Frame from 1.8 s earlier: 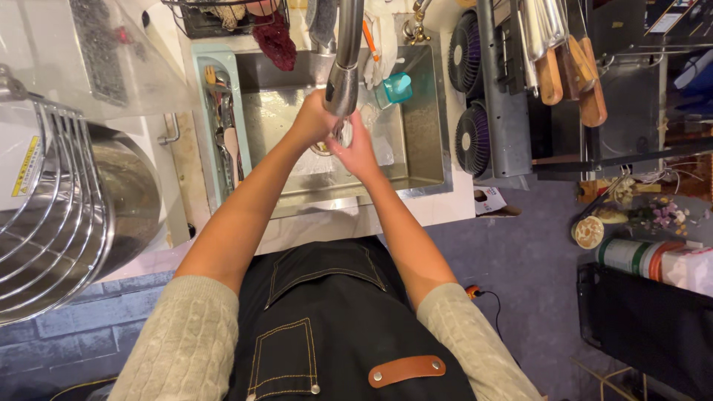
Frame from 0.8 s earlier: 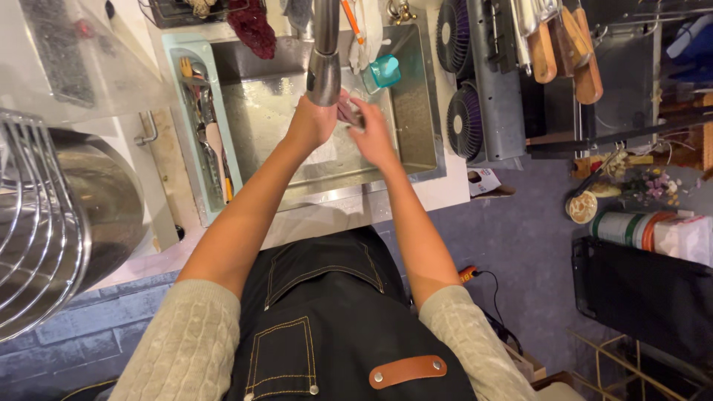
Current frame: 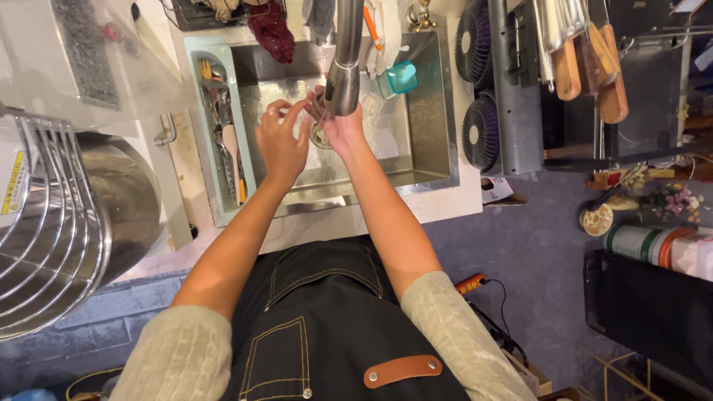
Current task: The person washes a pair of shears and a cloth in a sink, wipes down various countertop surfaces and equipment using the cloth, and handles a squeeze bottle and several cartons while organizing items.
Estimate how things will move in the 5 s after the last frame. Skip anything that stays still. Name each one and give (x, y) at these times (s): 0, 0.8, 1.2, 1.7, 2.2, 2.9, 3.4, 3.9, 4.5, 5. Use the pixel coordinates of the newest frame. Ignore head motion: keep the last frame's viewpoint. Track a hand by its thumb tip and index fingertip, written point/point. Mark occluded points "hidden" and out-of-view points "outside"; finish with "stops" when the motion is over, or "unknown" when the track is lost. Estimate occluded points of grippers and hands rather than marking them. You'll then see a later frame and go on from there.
grey-brown cloth: (319, 107) (370, 138) (375, 158) (366, 155) (355, 153) (382, 140) (369, 151) (366, 160) (91, 392) outside
left hand: (311, 122)/(304, 106) (348, 55)/(350, 42) (361, 151)/(382, 135) (362, 152)/(356, 156) (347, 164)/(344, 162) (381, 179)/(373, 157) (369, 168)/(360, 157) (328, 233)/(327, 222) (91, 399)/(82, 391) outside
right hand: (335, 87)/(328, 81) (371, 135)/(367, 124) (374, 140)/(373, 149) (364, 168)/(366, 162) (361, 162)/(357, 149) (378, 118)/(371, 120) (366, 117)/(373, 136) (352, 163)/(361, 165) (98, 383)/(82, 374) outside

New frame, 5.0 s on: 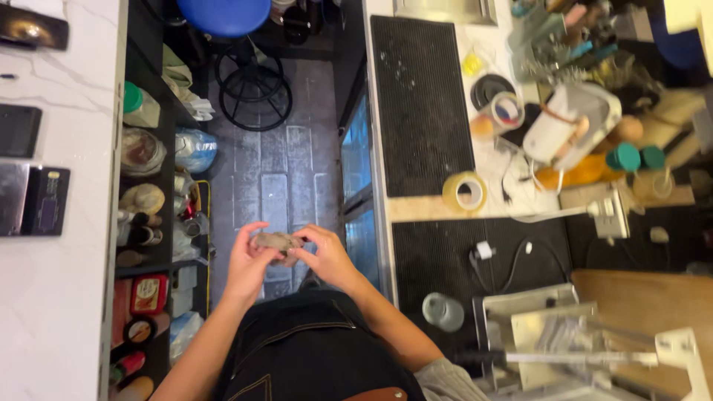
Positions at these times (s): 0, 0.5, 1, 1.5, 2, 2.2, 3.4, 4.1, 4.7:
grey-brown cloth: (276, 243) (273, 107) (313, 10) outside outside outside outside outside outside
left hand: (276, 249)/(269, 226) (274, 122)/(279, 118) outside outside outside outside outside outside outside
right hand: (291, 252)/(293, 237) (290, 105)/(279, 95) (334, 20)/(325, 9) outside outside outside outside outside outside

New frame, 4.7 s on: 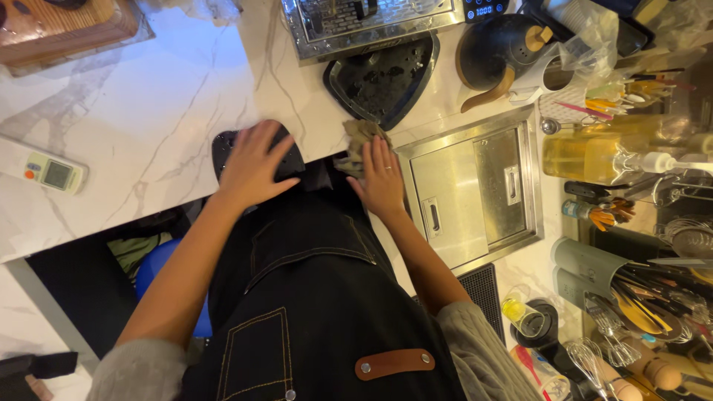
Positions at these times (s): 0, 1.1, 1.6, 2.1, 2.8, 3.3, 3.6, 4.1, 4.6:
grey-brown cloth: (361, 145) (304, 130) (187, 69) (74, 161) (49, 176) (142, 100) (136, 89) (56, 185) outside
white remote control: (42, 167) (42, 167) (42, 167) (42, 167) outside outside stops
left hand: (295, 179)/(294, 133) (281, 165)/(271, 141) (231, 201)/(216, 177) (89, 184)/(55, 179) (28, 169)/(7, 145) (161, 205)/(140, 195) (180, 225)/(158, 217) (183, 288)/(160, 278) (75, 363)/(48, 361)
right hand: (348, 179)/(367, 141) (308, 160)/(306, 127) (221, 127)/(200, 79) (143, 207)/(106, 171) (125, 202)/(82, 169) (192, 147)/(161, 93) (183, 147)/(145, 71) (120, 222)/(69, 172) (76, 223)/(8, 221)

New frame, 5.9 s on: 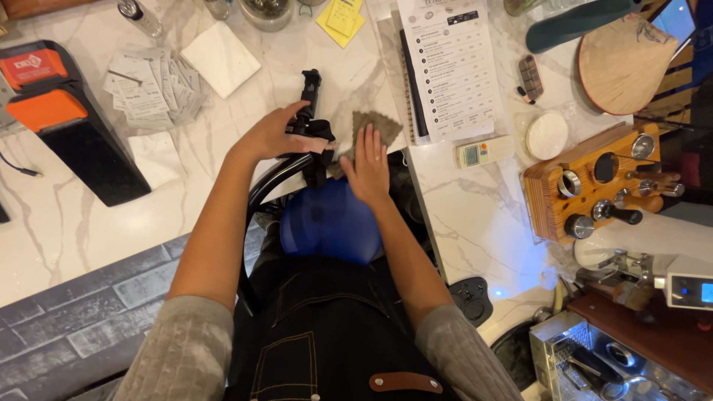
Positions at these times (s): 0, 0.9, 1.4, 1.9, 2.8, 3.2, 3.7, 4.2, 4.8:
grey-brown cloth: (373, 131) (317, 92) (304, 75) (271, 116) (271, 116) (271, 116) (267, 102) (301, 68) (333, 104)
black head-strap phone mount with pink padding: (311, 128) (195, 186) (143, 224) (126, 260) (175, 362) (128, 339) (103, 298) (137, 243) (89, 262)
left hand: (311, 150)/(305, 100) (206, 206)/(158, 178) (155, 247)/(103, 225) (141, 282)/(85, 264) (187, 386)/(152, 361) (136, 371)/(102, 336) (111, 330)/(77, 292) (147, 272)/(103, 236) (101, 291)/(46, 259)
right hand: (340, 156)/(363, 125) (306, 127)/(318, 78) (267, 121)/(300, 67) (209, 239)/(212, 200) (276, 356)/(280, 336) (292, 309)/(302, 297) (240, 128)/(245, 101) (265, 88)/(276, 57) (299, 131)/(316, 105)

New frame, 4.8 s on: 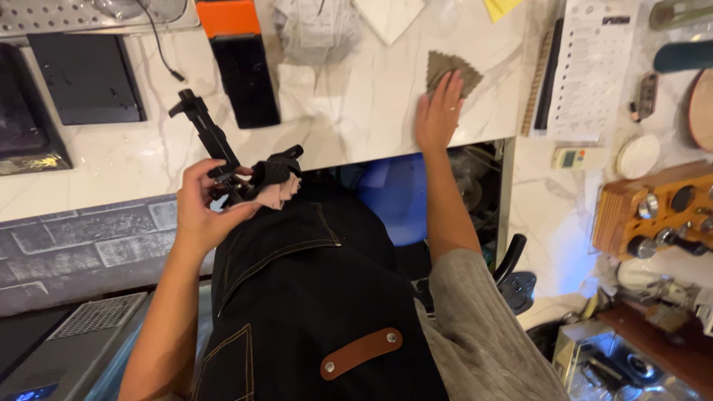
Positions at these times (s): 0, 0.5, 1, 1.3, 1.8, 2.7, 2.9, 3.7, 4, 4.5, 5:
grey-brown cloth: (451, 76) (291, 142) (119, 162) (118, 163) (217, 107) (409, 103) (441, 59) (413, 70) (397, 86) stops
black head-strap phone mount with pink padding: (245, 176) (162, 209) (74, 270) (60, 281) (102, 247) (383, 157) (397, 141) (511, 83) (491, 77) (493, 90) (493, 90)
left hand: (257, 206)/(223, 163) (176, 236)/(134, 197) (104, 289)/(48, 264) (89, 299)/(30, 276) (122, 271)/(76, 237) (354, 191)/(380, 160) (372, 173)/(395, 140) (499, 106)/(518, 112) (478, 110)/(497, 117) (346, 1)/outside (330, 10)/outside
right hand: (424, 95)/(449, 73) (268, 180)/(279, 146) (128, 206)/(94, 180) (126, 203)/(92, 171) (185, 132)/(199, 91) (395, 128)/(418, 99) (417, 75)/(452, 50) (386, 94)/(413, 66) (377, 106)/(396, 90) (379, 99)/(397, 72) (383, 95)/(396, 71)

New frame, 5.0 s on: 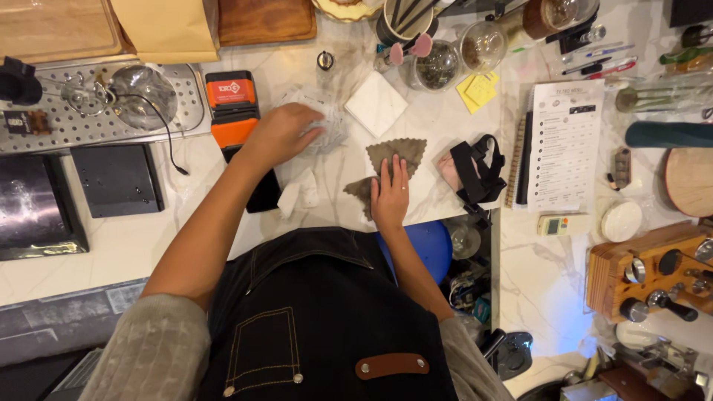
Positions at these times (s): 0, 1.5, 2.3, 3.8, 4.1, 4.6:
grey-brown cloth: (390, 166) (404, 154) (343, 44) (402, 177) (399, 184) (405, 158)
stack of receipts on a spike: (314, 123) (319, 171) (319, 171) (319, 171) (327, 176) (320, 164)
small glass bottle with metal top: (325, 62) (325, 62) (268, 71) (359, 41) (358, 48) (358, 48)
left hand: (322, 129)/(320, 113) (324, 93)/(319, 62) (276, 81)/(268, 53) (352, 62)/(351, 28) (335, 160)/(332, 140) (324, 166)/(323, 161)
right hand: (373, 178)/(385, 159) (414, 148)/(412, 143) (340, 79)/(341, 47) (414, 182)/(410, 166) (414, 182)/(409, 170) (391, 174)/(406, 152)

